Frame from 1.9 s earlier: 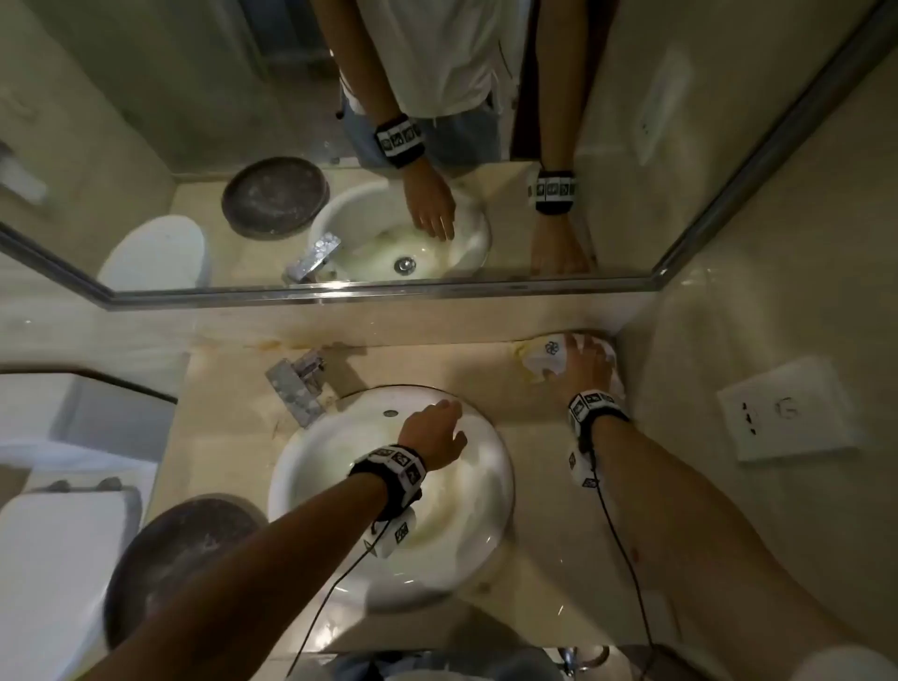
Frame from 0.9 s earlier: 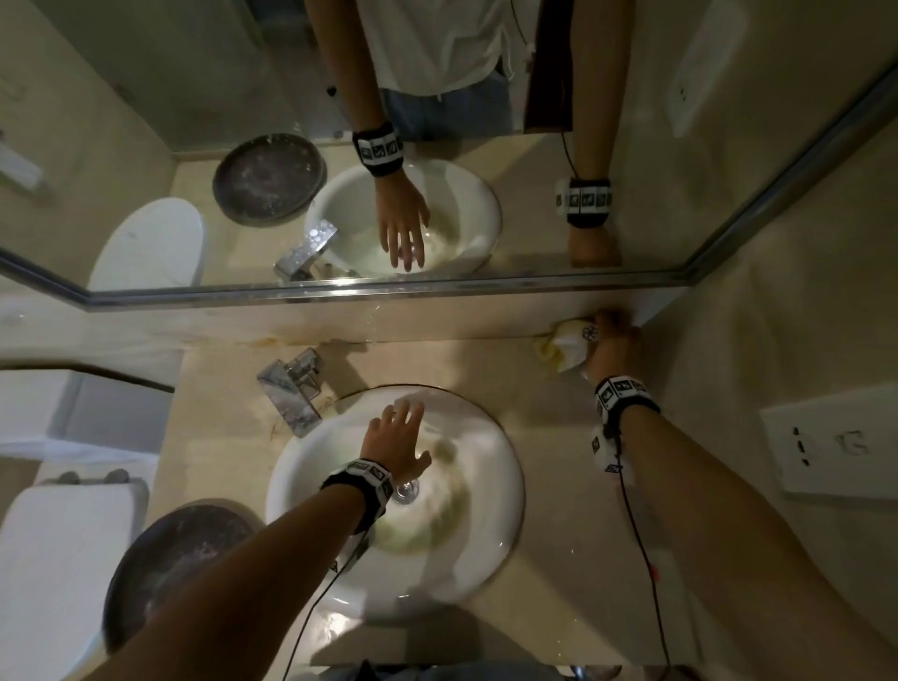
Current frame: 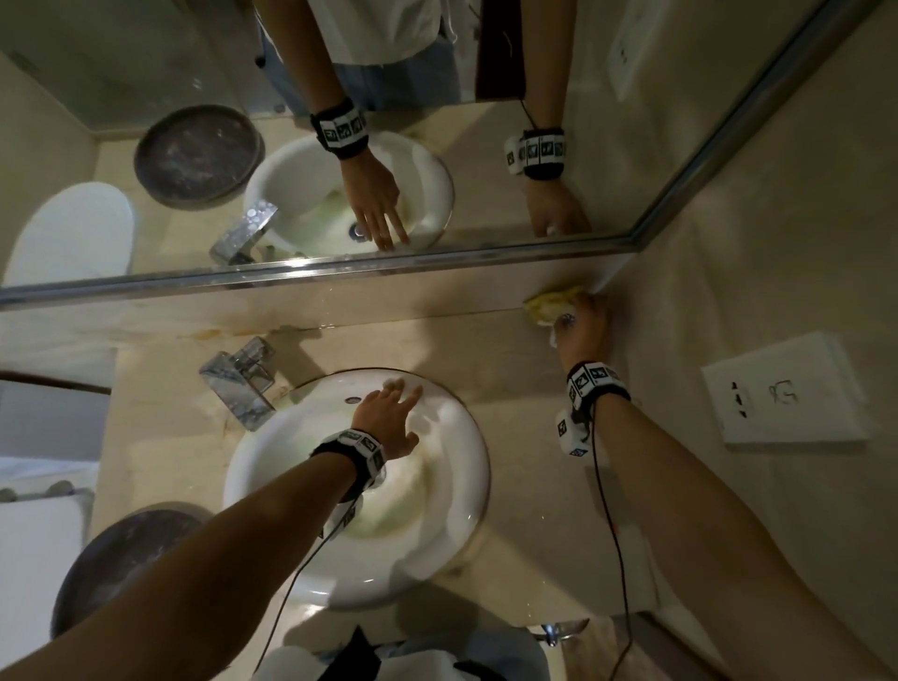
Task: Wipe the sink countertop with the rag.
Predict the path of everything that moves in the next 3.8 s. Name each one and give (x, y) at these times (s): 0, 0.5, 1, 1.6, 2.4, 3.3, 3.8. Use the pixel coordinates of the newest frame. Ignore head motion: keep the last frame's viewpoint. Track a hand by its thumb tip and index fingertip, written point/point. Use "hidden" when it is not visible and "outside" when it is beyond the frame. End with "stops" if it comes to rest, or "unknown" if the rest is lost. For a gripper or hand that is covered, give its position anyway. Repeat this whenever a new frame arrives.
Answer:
yellow and white rag: (556, 309) (538, 351) (573, 341) (547, 404) (578, 447) (555, 514) (517, 556)
left hand: (417, 432)/(419, 381) (410, 434)/(421, 382) (420, 439)/(427, 392) (438, 477)/(453, 428) (436, 515)/(456, 466) (395, 595)/(413, 547) (334, 644)/(342, 588)
right hand: (566, 323)/(574, 307) (554, 352)/(549, 344) (580, 341)/(586, 330) (564, 411)/(559, 398) (603, 469)/(594, 450) (569, 538)/(566, 532) (524, 582)/(519, 572)

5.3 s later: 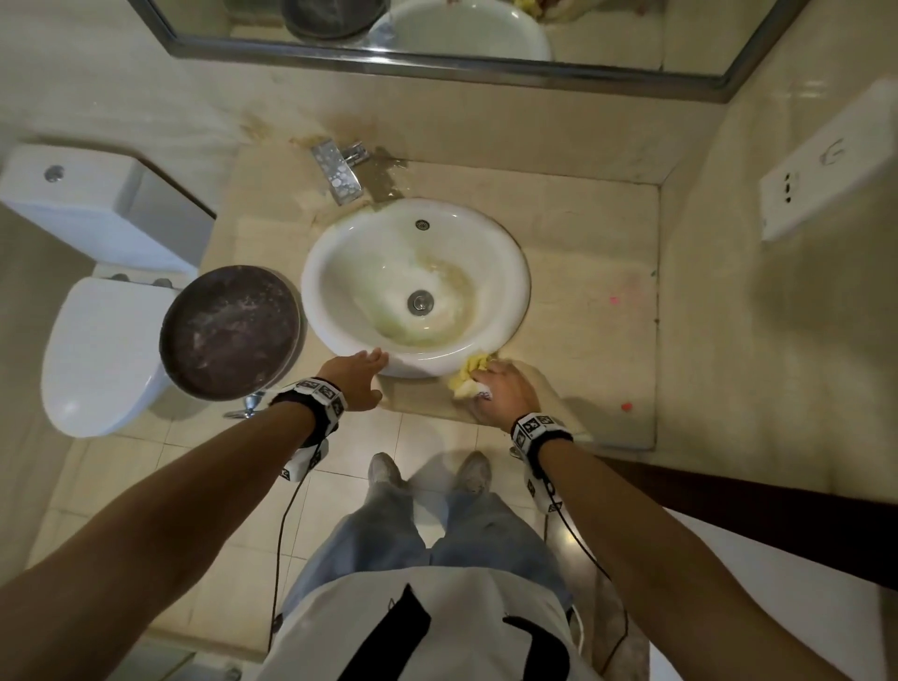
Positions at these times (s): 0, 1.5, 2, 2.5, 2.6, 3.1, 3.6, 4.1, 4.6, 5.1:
yellow and white rag: (473, 376) (366, 380) (303, 350) (448, 288) (496, 290) (610, 326) (593, 290) (572, 309) (588, 300) (467, 375)
left hand: (378, 391)/(387, 350) (283, 378)/(297, 337) (259, 391)/(259, 345) (296, 334)/(302, 308) (318, 326)/(325, 298) (420, 335)/(427, 322) (404, 364)/(414, 355) (396, 362)/(411, 352) (348, 341)/(359, 339) (306, 334)/(315, 324)
right hand: (470, 394)/(473, 385) (375, 405)/(373, 386) (312, 371)/(313, 358) (437, 299)/(451, 294) (488, 299)/(502, 296) (592, 353)/(605, 346) (574, 318)/(587, 313) (566, 331)/(576, 314) (575, 329)/(584, 309) (454, 406)/(467, 388)

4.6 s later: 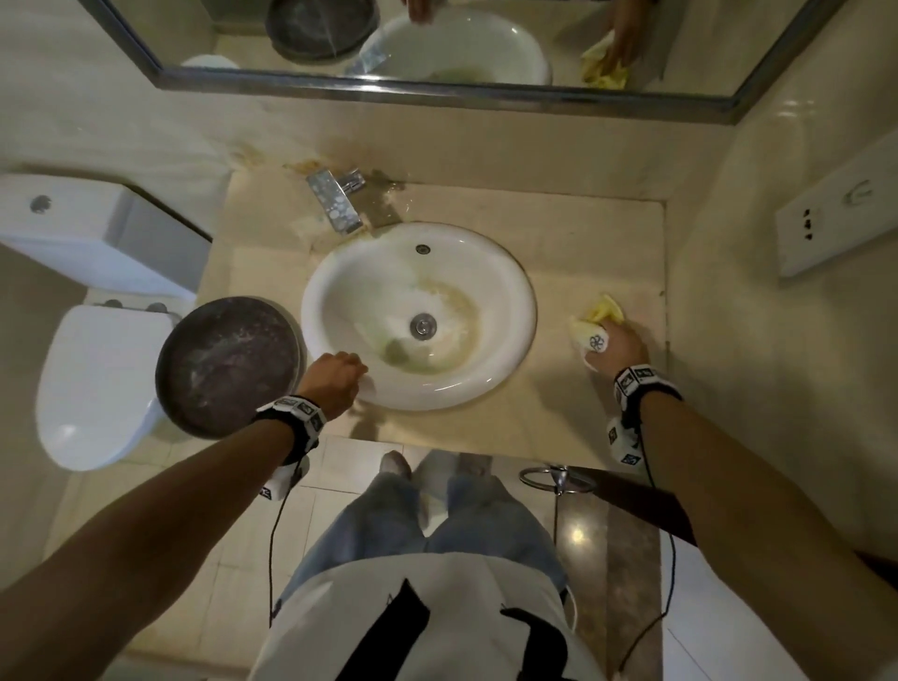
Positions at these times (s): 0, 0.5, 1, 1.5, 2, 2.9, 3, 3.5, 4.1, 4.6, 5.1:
yellow and white rag: (596, 326) (475, 408) (351, 412) (298, 400) (299, 420) (437, 412) (464, 407) (513, 385) (503, 381) (546, 339) (504, 408)
left hand: (352, 378)/(363, 374) (308, 373)/(316, 361) (241, 421)/(243, 402) (243, 430)/(243, 420) (257, 420)/(257, 421) (314, 386)/(318, 380) (342, 385)/(347, 376) (390, 398)/(388, 390) (399, 392)/(387, 386) (399, 389)/(391, 384) (457, 380)/(488, 368)
right hand: (584, 355)/(592, 334) (464, 442)/(476, 421) (359, 435)/(354, 414) (309, 423)/(303, 401) (318, 437)/(308, 425) (457, 445)/(456, 423) (485, 435)/(479, 416) (521, 423)/(517, 391) (514, 413)/(513, 393) (544, 348)/(556, 342) (503, 460)/(505, 419)

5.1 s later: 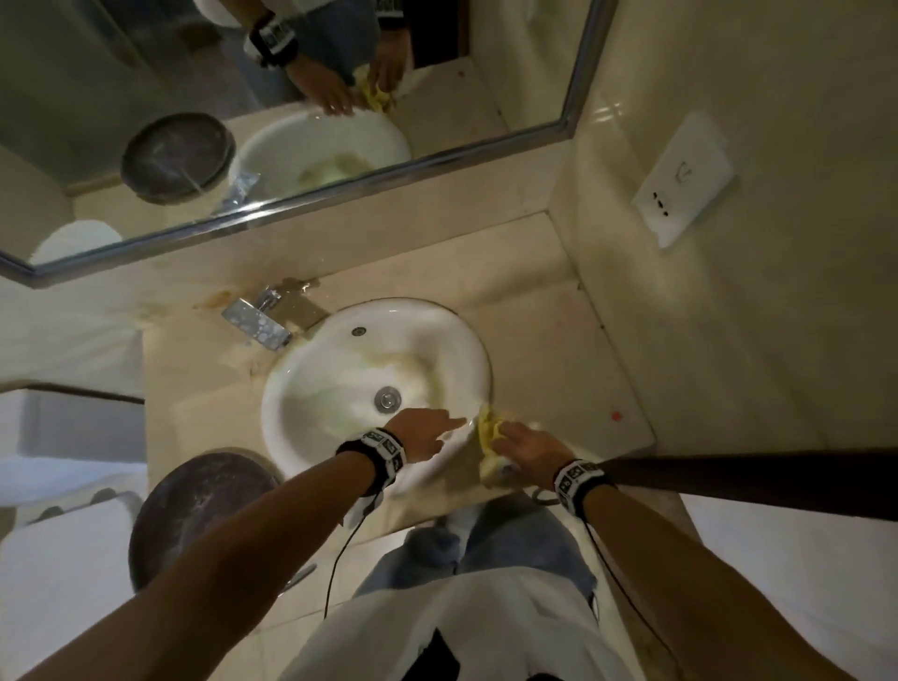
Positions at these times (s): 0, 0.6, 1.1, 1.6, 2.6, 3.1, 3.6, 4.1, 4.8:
yellow and white rag: (492, 445) (526, 319) (578, 329) (509, 391) (526, 227) (416, 278) (479, 307) (488, 267) (430, 284)
left hand: (440, 440)/(463, 416) (433, 414)/(478, 400) (429, 415)/(477, 403) (425, 414)/(472, 399) (438, 358)/(473, 336) (433, 368)/(468, 340) (443, 369)/(474, 348) (423, 391)/(462, 367) (420, 413)/(466, 386)
right hand: (513, 494)/(498, 455) (538, 338)/(534, 318) (581, 359)/(587, 340) (519, 397)/(508, 375) (523, 245)/(531, 228) (428, 293)/(418, 282) (478, 335)/(486, 310) (495, 294)/(497, 268) (445, 302)/(439, 288)

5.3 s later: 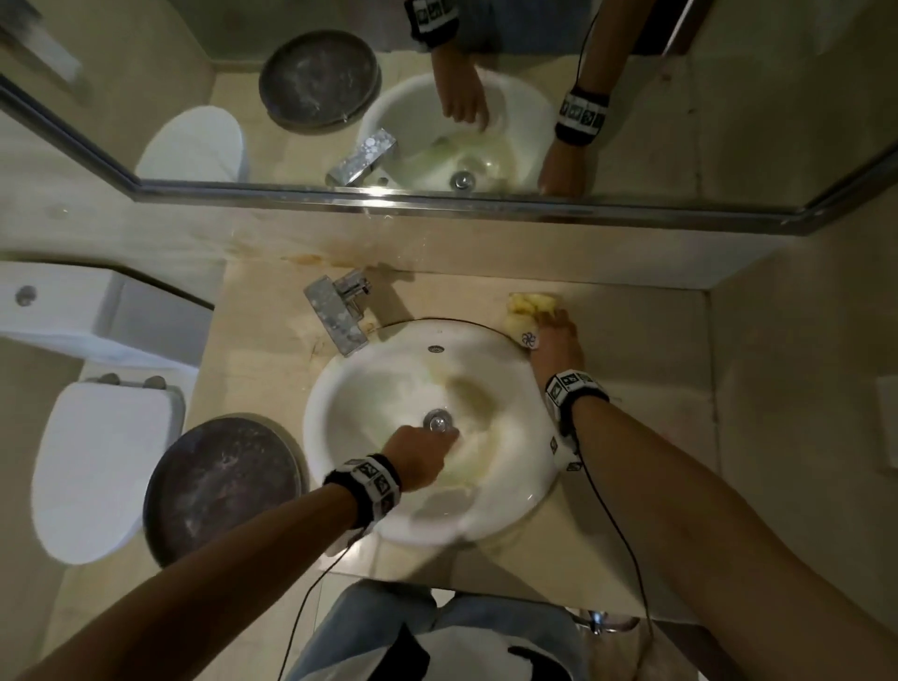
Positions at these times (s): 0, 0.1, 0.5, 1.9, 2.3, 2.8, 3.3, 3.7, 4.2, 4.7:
yellow and white rag: (529, 317) (520, 304) (501, 301) (439, 287) (428, 292) (432, 286) (395, 283) (451, 284) (418, 285) (387, 288)
left hand: (434, 450)/(453, 429) (397, 434)/(404, 420) (324, 419)/(318, 401) (314, 423)/(308, 397) (309, 424)/(307, 397) (314, 423)/(319, 383) (320, 428)/(318, 381) stops
right hand: (538, 347)/(539, 317) (526, 338)/(525, 307) (477, 336)/(492, 293) (452, 319)/(427, 290) (427, 316)/(419, 297) (429, 312)/(416, 287) (404, 305)/(379, 292) (462, 305)/(448, 285) (430, 297)/(405, 276) (382, 309)/(375, 310)

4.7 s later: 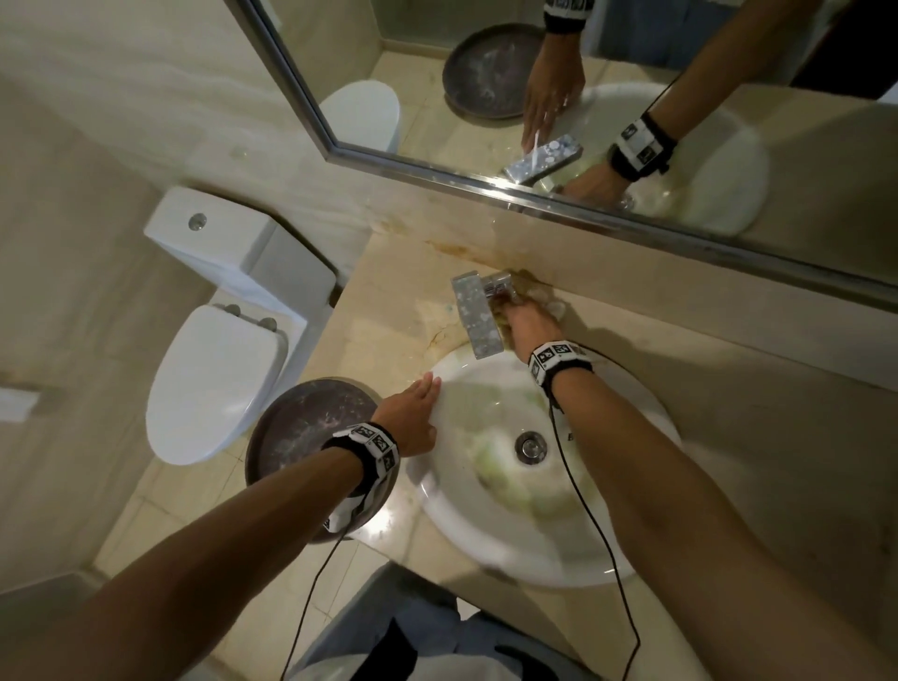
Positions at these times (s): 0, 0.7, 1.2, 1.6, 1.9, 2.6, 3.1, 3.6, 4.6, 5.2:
yellow and white rag: (529, 298) (612, 313) (580, 307) (531, 292) (526, 291) (539, 298) (596, 338) (718, 434) (398, 411) (423, 361)
left hand: (431, 426)/(437, 374) (432, 426)/(439, 373) (431, 423)/(439, 371) (430, 423)/(439, 371) (428, 425)/(438, 373) (428, 423)/(438, 370) (426, 423)/(436, 371) (433, 420)/(440, 375) (319, 453)/(302, 393) (306, 494)/(330, 414)
right hand: (518, 318)/(508, 316) (608, 336)/(608, 312) (570, 327)/(571, 301) (495, 300)/(505, 303) (505, 298)/(500, 299) (541, 339)/(515, 302) (599, 361)/(590, 340) (698, 456)/(695, 438) (410, 436)/(396, 412) (419, 397)/(418, 366)

